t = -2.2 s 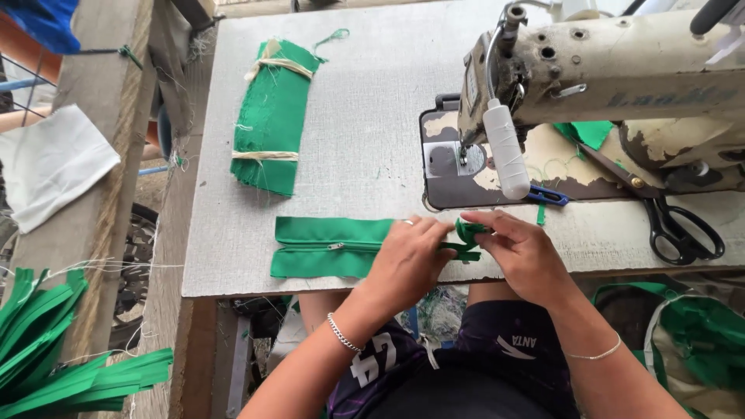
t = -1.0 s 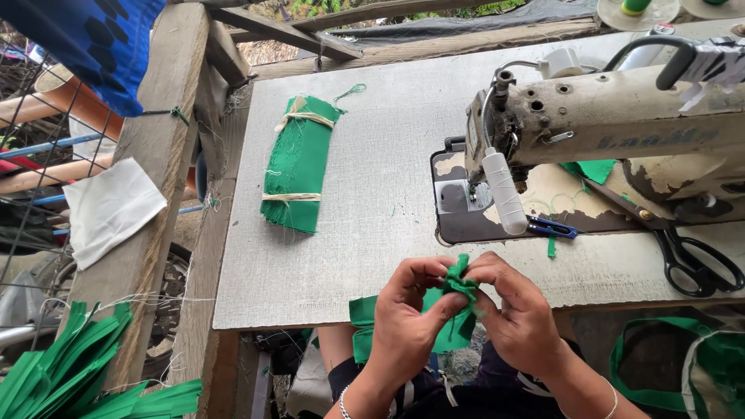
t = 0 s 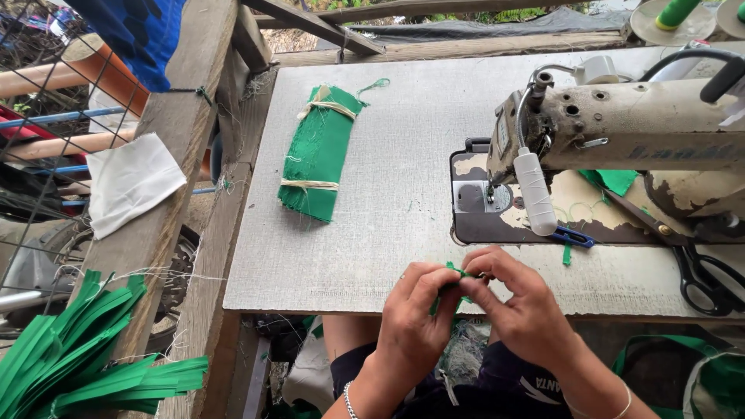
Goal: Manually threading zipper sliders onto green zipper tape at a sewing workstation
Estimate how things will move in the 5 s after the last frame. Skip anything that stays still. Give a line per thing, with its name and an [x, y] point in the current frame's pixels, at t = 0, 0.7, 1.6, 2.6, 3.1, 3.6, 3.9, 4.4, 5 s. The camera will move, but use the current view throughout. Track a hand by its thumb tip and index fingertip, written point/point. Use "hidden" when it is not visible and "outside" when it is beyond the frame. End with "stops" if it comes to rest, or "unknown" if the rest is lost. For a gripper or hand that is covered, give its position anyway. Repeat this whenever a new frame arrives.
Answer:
green fabric zipper panel: [452, 291] [453, 298] [444, 294] [469, 240] [388, 278] [389, 274] [389, 276] [435, 222] [402, 223]
left hand: [457, 286]/[457, 274] [447, 285]/[449, 283] [440, 291]/[449, 287] [464, 244]/[474, 216] [456, 227]/[454, 224] [467, 231]/[472, 226] [470, 243]/[478, 233] [408, 243]/[442, 205] [478, 255]/[487, 231]
right hand: [466, 284]/[468, 281] [469, 281]/[458, 276] [451, 301]/[456, 251] [471, 255]/[473, 260] [506, 232]/[497, 213] [561, 219]/[563, 221] [498, 249]/[495, 232] [491, 244]/[496, 231] [496, 236]/[501, 232]

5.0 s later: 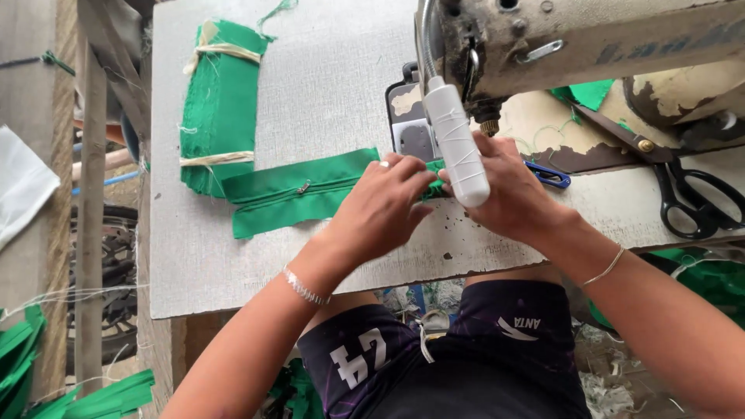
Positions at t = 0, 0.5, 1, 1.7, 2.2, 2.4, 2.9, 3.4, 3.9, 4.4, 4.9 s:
left hand: [427, 212]/[433, 182] [422, 177]/[432, 157] [428, 177]/[425, 172] [428, 178]/[421, 184] [427, 180]/[423, 183] [426, 180]/[423, 183] [428, 190]/[423, 183] [427, 176]/[421, 184] [429, 181]/[422, 183] [429, 176]/[426, 178] [420, 174]/[424, 175]
right hand: [445, 185]/[450, 179] [442, 173]/[445, 172] [439, 170]/[449, 176] [436, 175]/[439, 178] [435, 174]/[434, 175] [435, 173]/[434, 174] [432, 172]/[433, 177] [427, 181]/[435, 181] [430, 173]/[433, 175] [431, 185]/[430, 174] [439, 168]/[436, 171]

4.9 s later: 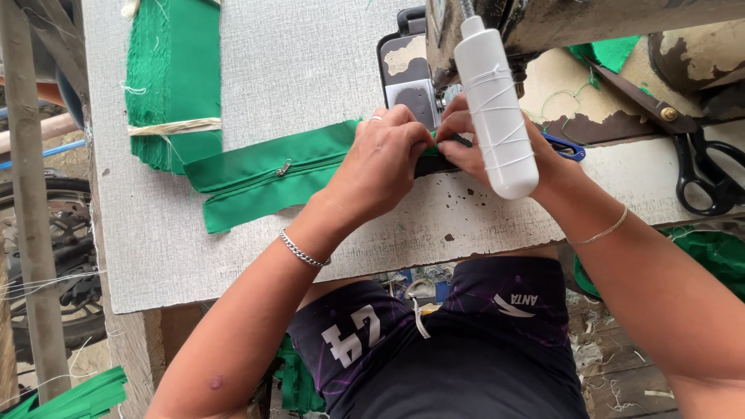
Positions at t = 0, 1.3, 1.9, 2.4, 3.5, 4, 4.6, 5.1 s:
green fabric zipper panel: [317, 165] [317, 159] [318, 132] [316, 139] [275, 248] [282, 279] [459, 288] [414, 277]
blue thread snips: [561, 145] [561, 145] hidden hidden [434, 156] [442, 136] [512, 168] [512, 168]
left hand: [421, 148]/[425, 149] [429, 150]/[432, 155] [435, 114]/[431, 124] [423, 118]/[423, 124] [355, 173]/[349, 147] [372, 187]/[358, 150] [389, 242]/[387, 246] [374, 265]/[354, 270]
right hand: [442, 141]/[439, 144] [461, 166]/[440, 153] [493, 119]/[463, 100] [482, 141]/[452, 128] [449, 169]/[449, 141] [438, 150]/[445, 127] [449, 267]/[439, 278] [417, 284]/[420, 263]

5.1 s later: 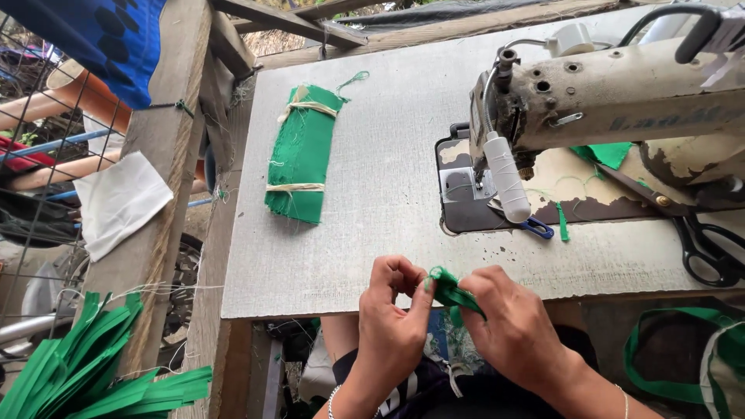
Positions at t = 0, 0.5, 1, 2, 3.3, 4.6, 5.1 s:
green fabric zipper panel: [456, 296] [456, 316] [473, 329] [481, 339] [481, 334] [473, 305] [461, 301]
left hand: [428, 280]/[414, 281] [446, 309]/[444, 285] [451, 307]/[445, 300] [451, 325]/[450, 302] [444, 306]/[438, 303] [456, 313]/[458, 305] [463, 316]/[453, 302]
right hand: [458, 308]/[461, 288] [457, 296]/[465, 314] [464, 290]/[481, 317] [464, 296]/[471, 321] [465, 309]/[459, 327] [463, 315]/[463, 316] [468, 309]/[466, 304]

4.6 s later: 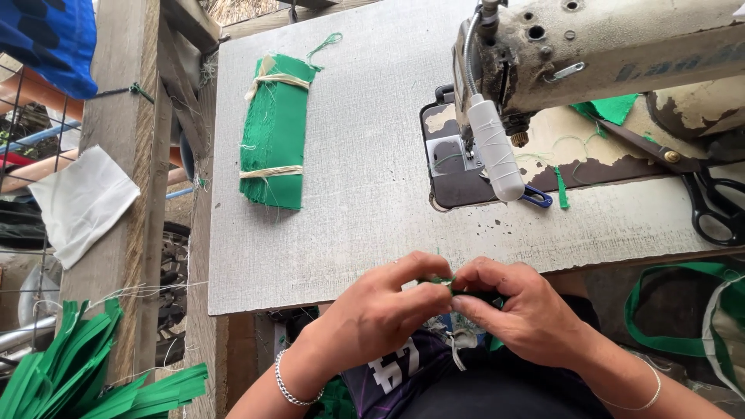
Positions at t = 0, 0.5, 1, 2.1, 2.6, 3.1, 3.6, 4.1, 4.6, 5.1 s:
green fabric zipper panel: [466, 291] [452, 287] [445, 282] [472, 265] [473, 264] [463, 315] [470, 299] [458, 288] [456, 304] [479, 328]
left hand: [446, 303]/[447, 295] [455, 305]/[443, 289] [447, 300]/[437, 297] [447, 280]/[448, 278] [443, 273]/[444, 271] [447, 294]/[444, 293] [450, 303]/[459, 299] [449, 301]/[451, 292] [445, 304]/[443, 309] [449, 279]/[437, 257]
right hand: [457, 300]/[456, 301] [461, 294]/[459, 289] [465, 292]/[451, 287] [456, 286]/[472, 307] [459, 290]/[456, 289] [467, 299]/[454, 290] [465, 298]/[465, 296] [465, 290]/[464, 288] [457, 308]/[460, 297] [458, 287]/[462, 296]

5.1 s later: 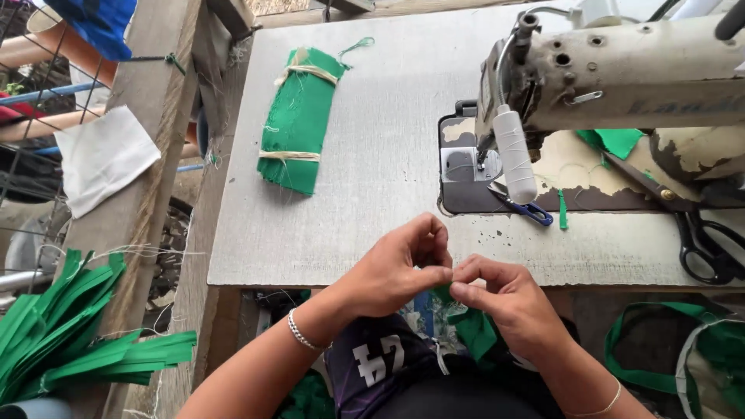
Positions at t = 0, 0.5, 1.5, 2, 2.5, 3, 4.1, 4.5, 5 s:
green fabric zipper panel: [470, 324] [460, 302] [440, 264] [456, 305] [452, 300] [449, 295] [451, 265] [443, 288] [467, 299]
left hand: [449, 273]/[440, 252] [458, 266]/[452, 266] [442, 265]/[446, 264] [445, 306]/[437, 308] [433, 337]/[414, 356] [441, 301]/[440, 319] [450, 272]/[451, 283] [449, 285]/[446, 268] [442, 300]/[450, 295]
right hand: [454, 285]/[456, 294] [465, 265]/[463, 265] [451, 254]/[456, 262] [443, 313]/[473, 309] [466, 308]/[494, 320] [462, 279]/[476, 312] [458, 257]/[463, 269] [447, 280]/[449, 278] [454, 296]/[457, 288]

